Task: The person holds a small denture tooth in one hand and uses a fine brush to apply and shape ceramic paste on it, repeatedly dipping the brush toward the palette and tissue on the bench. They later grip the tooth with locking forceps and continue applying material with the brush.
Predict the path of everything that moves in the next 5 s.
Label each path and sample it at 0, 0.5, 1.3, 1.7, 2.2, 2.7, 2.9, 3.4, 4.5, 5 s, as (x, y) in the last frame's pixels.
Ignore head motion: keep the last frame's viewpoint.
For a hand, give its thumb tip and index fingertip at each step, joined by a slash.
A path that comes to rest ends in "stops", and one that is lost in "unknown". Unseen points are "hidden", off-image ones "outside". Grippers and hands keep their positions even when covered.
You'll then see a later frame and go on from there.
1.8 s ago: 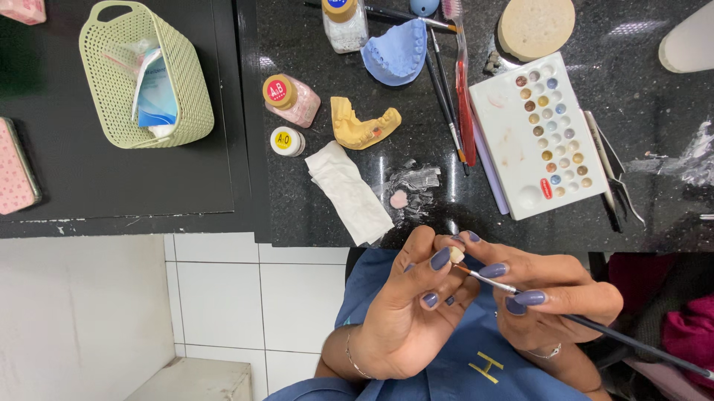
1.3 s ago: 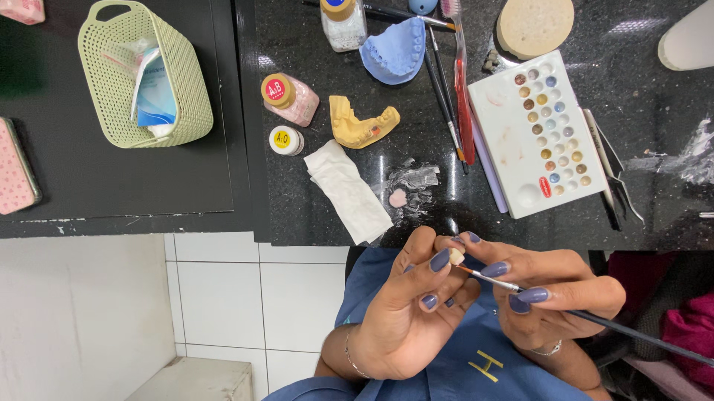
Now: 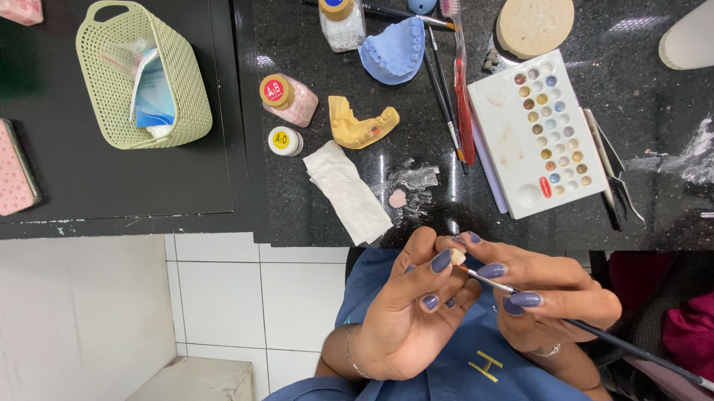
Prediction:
right hand: (510, 308)/(545, 288) (517, 304)/(546, 284) (509, 316)/(536, 291) (512, 315)/(546, 294) (508, 324)/(543, 294) (543, 315)/(502, 276) (535, 302)/(499, 270) (509, 321)/(552, 300) (539, 311)/(495, 272) (515, 326)/(548, 298)

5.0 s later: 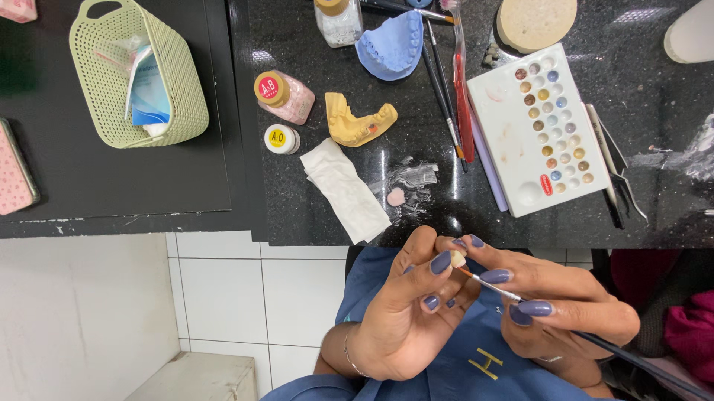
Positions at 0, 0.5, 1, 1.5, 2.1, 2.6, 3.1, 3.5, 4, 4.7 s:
small ivory denture tooth: (457, 258) (458, 260) (439, 237) (388, 258) (389, 259) (420, 236) (436, 237) (450, 239) (461, 243) (436, 195)
fine black-handled brush: (583, 335) (586, 334) (598, 297) (479, 326) (470, 327) (560, 324) (545, 331) (570, 282) (533, 248) (635, 118)
left hand: (444, 261)/(412, 272) (444, 262)/(412, 273) (430, 251)/(399, 254) (388, 261)/(355, 257) (387, 259)/(356, 258) (409, 238)/(381, 239) (427, 239)/(391, 244) (440, 243)/(398, 228) (443, 244)/(408, 226) (420, 202)/(396, 202)
right hand: (515, 325)/(549, 297) (541, 315)/(504, 282) (545, 277)/(569, 262) (477, 319)/(472, 283) (467, 325)/(461, 290) (550, 321)/(548, 299) (525, 326)/(527, 309) (528, 287)/(547, 265) (465, 253)/(521, 252) (653, 123)/(609, 74)

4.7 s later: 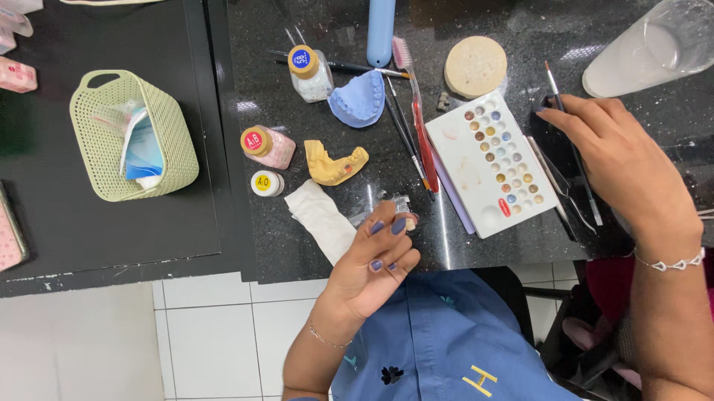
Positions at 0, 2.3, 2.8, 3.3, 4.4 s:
small ivory denture tooth: (411, 222) (371, 200) (371, 196) (384, 195) (382, 193)
fine black-handled brush: (572, 143) hidden (596, 116) stops
left hand: (396, 228)/(375, 230) (359, 209)/(349, 208) (361, 206)/(348, 210) (373, 203)/(347, 220) (384, 204)/(360, 234)

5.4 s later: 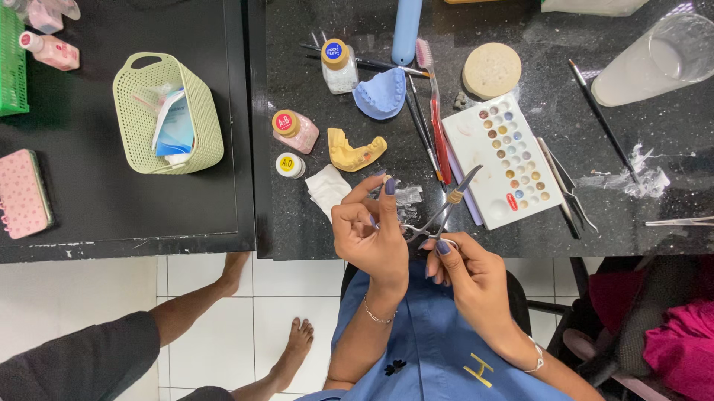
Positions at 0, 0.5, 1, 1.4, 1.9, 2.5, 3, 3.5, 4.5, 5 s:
small ivory denture tooth: (387, 179) (386, 172) (391, 174) (404, 174) (399, 191) (399, 204) (395, 199) (387, 199) (389, 190) (391, 201)
steel locking forceps with rubber band: (445, 209) (440, 201) (437, 219) (442, 225) (482, 230) (451, 273) (449, 256) (443, 248) (434, 259) (444, 266)
left hand: (389, 190)/(371, 215) (385, 183)/(361, 206) (391, 184)/(360, 205) (402, 185)/(370, 204) (390, 197)/(367, 201) (381, 209)/(385, 202) (375, 208)/(375, 207) (369, 211)/(369, 203) (376, 197)/(373, 200) (379, 207)/(375, 210)
right hand: (442, 245)/(426, 249) (443, 244)/(426, 254) (455, 252)/(422, 236) (435, 272)/(415, 236) (471, 277)/(450, 260) (496, 318)/(453, 324) (479, 304)/(442, 302) (455, 299)/(440, 295) (430, 305)/(440, 290) (453, 311)/(452, 311)

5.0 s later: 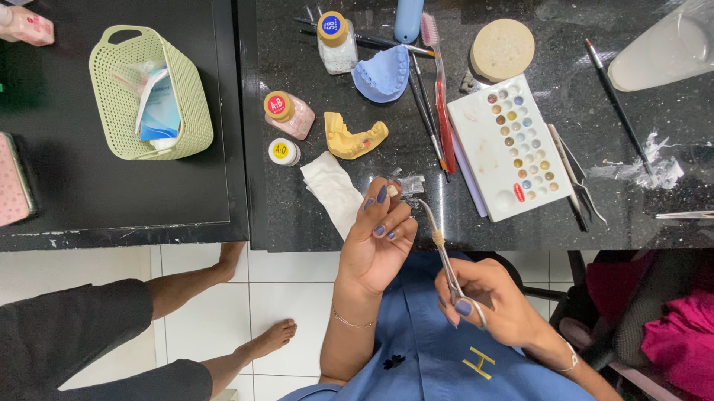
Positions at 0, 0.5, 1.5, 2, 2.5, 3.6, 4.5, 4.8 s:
small ivory denture tooth: (392, 190) (402, 209) (407, 222) (408, 222) (406, 220) (420, 159) (427, 181) (420, 181)
steel locking forceps with rubber band: (445, 258) (451, 276) (450, 282) (452, 281) (452, 278) (458, 220) (459, 241) (456, 240)
left hand: (379, 197)/(375, 201) (392, 214)/(396, 205) (395, 223)/(396, 220) (395, 222)/(397, 219) (393, 220)/(395, 216) (435, 198)/(446, 182) (417, 199)/(402, 171) (417, 197)/(405, 168)
right hand: (454, 305)/(452, 304) (495, 321)/(468, 332) (500, 327)/(466, 341) (508, 324)/(469, 341) (514, 310)/(474, 336) (524, 233)/(492, 276) (522, 277)/(475, 304) (517, 278)/(471, 303)

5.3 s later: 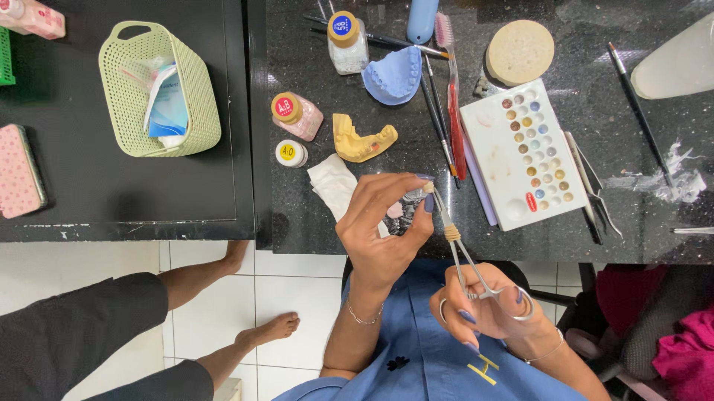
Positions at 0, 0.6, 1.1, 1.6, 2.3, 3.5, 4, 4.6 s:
small ivory denture tooth: (428, 187) (426, 188) (425, 191) (427, 196) (426, 193) (421, 228) (516, 332) (481, 357)
steel locking forceps with rubber band: (461, 248) (458, 248) (458, 249) (463, 255) (461, 252) (436, 291) (467, 352) (441, 343)
left hand: (426, 203)/(418, 179) (425, 204)/(415, 181) (424, 203)/(414, 184) (421, 208)/(415, 189) (423, 203)/(414, 188) (426, 266)/(447, 277) (487, 346)/(487, 366) (459, 346)/(473, 364)
right hand: (521, 289)/(475, 312) (519, 281)/(472, 312) (523, 279)/(472, 314) (529, 281)/(480, 317) (524, 278)/(480, 314) (492, 336)/(429, 333) (464, 370)/(423, 379) (449, 375)/(425, 380)

